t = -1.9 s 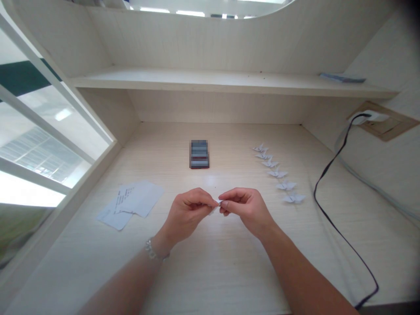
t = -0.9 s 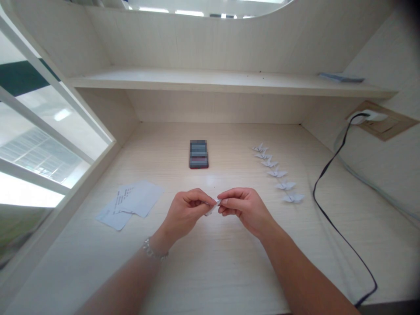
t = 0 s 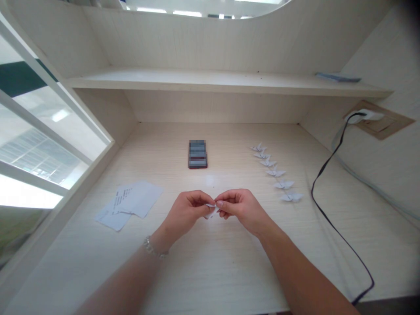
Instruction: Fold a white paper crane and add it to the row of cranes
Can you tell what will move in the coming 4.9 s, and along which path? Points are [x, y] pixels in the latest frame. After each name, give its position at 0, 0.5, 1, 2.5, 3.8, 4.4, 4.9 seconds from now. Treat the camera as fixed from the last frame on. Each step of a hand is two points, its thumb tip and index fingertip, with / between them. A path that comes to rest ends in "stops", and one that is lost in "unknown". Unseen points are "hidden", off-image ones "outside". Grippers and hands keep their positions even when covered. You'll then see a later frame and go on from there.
partly folded white origami paper: [212, 208] [210, 205] [210, 206] [209, 205] [209, 197] stops
left hand: [216, 207]/[217, 206] [209, 199]/[213, 195] [213, 200]/[212, 195] [215, 205]/[211, 195] [207, 196]/[199, 187] [208, 196]/[201, 187] [209, 197]/[210, 191]
right hand: [216, 204]/[214, 204] [217, 201]/[216, 199] [214, 202]/[213, 200] [215, 202]/[214, 206] [221, 194]/[221, 202] [221, 192]/[218, 201] [217, 199]/[217, 204]

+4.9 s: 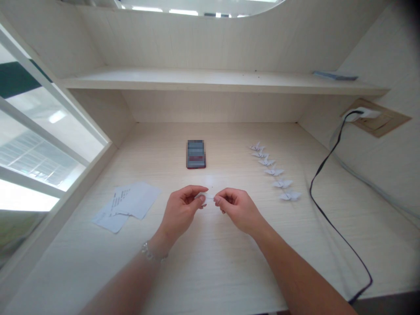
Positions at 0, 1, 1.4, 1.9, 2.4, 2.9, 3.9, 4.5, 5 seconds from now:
left hand: [207, 198]/[208, 191] [211, 201]/[208, 193] [212, 200]/[210, 192] [212, 200]/[211, 204] [210, 197]/[214, 199] [209, 196]/[210, 200] [208, 194]/[209, 194] [210, 199]/[211, 204] [211, 200]/[211, 204]

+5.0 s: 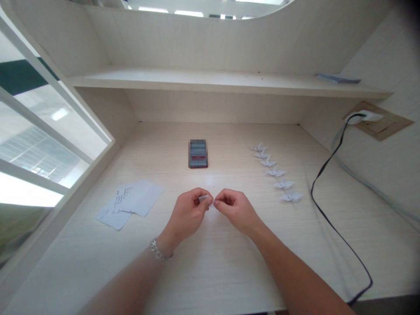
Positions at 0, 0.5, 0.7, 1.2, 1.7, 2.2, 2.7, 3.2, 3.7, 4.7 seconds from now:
partly folded white origami paper: [208, 200] [210, 200] [202, 193] [215, 203] [232, 195] [224, 203] [219, 200] [218, 198] [216, 194] [213, 196]
left hand: [213, 199]/[213, 203] [211, 196]/[212, 200] [205, 191]/[205, 193] [215, 202]/[217, 207] [206, 204]/[210, 206] [211, 209]/[214, 212] [219, 201]/[220, 204] [217, 206]/[220, 196] [215, 198]/[217, 192] [214, 195]/[213, 192]
right hand: [216, 203]/[217, 206] [221, 205]/[223, 208] [223, 201]/[223, 204] [218, 200]/[217, 204] [234, 190]/[234, 194] [229, 195]/[230, 200] [222, 194]/[221, 198] [224, 188]/[222, 193] [217, 195]/[219, 181] [218, 192]/[217, 193]

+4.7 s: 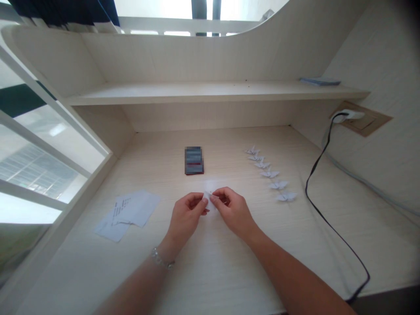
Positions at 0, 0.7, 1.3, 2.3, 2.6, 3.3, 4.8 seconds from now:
left hand: [209, 200]/[209, 197] [206, 199]/[207, 195] [207, 202]/[208, 202] [209, 207]/[209, 191] [212, 210]/[210, 201] [208, 197]/[211, 200] [207, 205]/[214, 200]

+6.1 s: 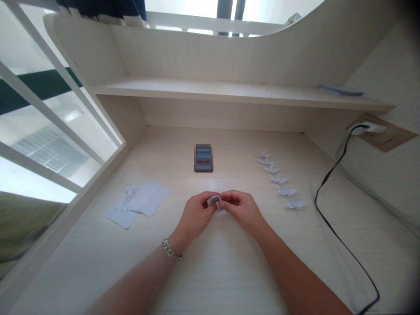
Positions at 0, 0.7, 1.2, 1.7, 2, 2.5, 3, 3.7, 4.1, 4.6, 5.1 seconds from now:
partly folded white origami paper: [215, 203] [217, 205] [217, 207] [217, 206] [216, 202] [217, 202] [217, 202] [218, 203] [221, 199] [226, 198] [224, 201]
left hand: [220, 203]/[224, 197] [221, 201]/[222, 197] [222, 205]/[224, 209] [222, 204]/[224, 203] [219, 201]/[221, 195] [221, 204]/[222, 191] [221, 207]/[221, 192] [223, 205]/[221, 200] [226, 206]/[222, 195] [221, 199]/[224, 193] [223, 201]/[225, 196]
right hand: [219, 204]/[217, 198] [222, 200]/[218, 198] [222, 200]/[218, 198] [224, 196]/[220, 195] [221, 201]/[219, 195] [223, 202]/[218, 196] [224, 204]/[218, 197] [223, 202]/[222, 198] [224, 198]/[221, 197] [227, 193]/[224, 196] [224, 197]/[223, 198]

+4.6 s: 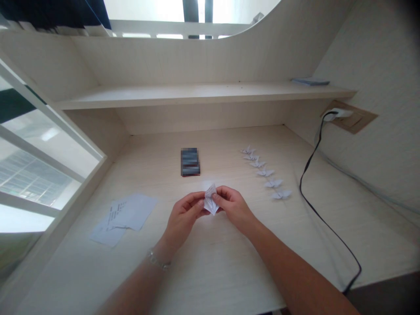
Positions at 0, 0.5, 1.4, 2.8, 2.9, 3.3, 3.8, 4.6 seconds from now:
partly folded white origami paper: [211, 200] [210, 203] [209, 203] [211, 220] [210, 220] [209, 222] [211, 220] [207, 206]
left hand: [205, 202]/[209, 195] [208, 203]/[210, 198] [205, 202]/[209, 199] [213, 216]/[212, 220] [213, 217]/[212, 219] [212, 214]/[212, 217] [212, 216]/[212, 219] [208, 204]/[208, 202]
right hand: [211, 195]/[209, 198] [209, 199]/[209, 200] [210, 199]/[206, 197] [212, 201]/[211, 196] [212, 200]/[211, 196] [208, 208]/[208, 197] [215, 192]/[211, 192] [208, 202]/[208, 200]

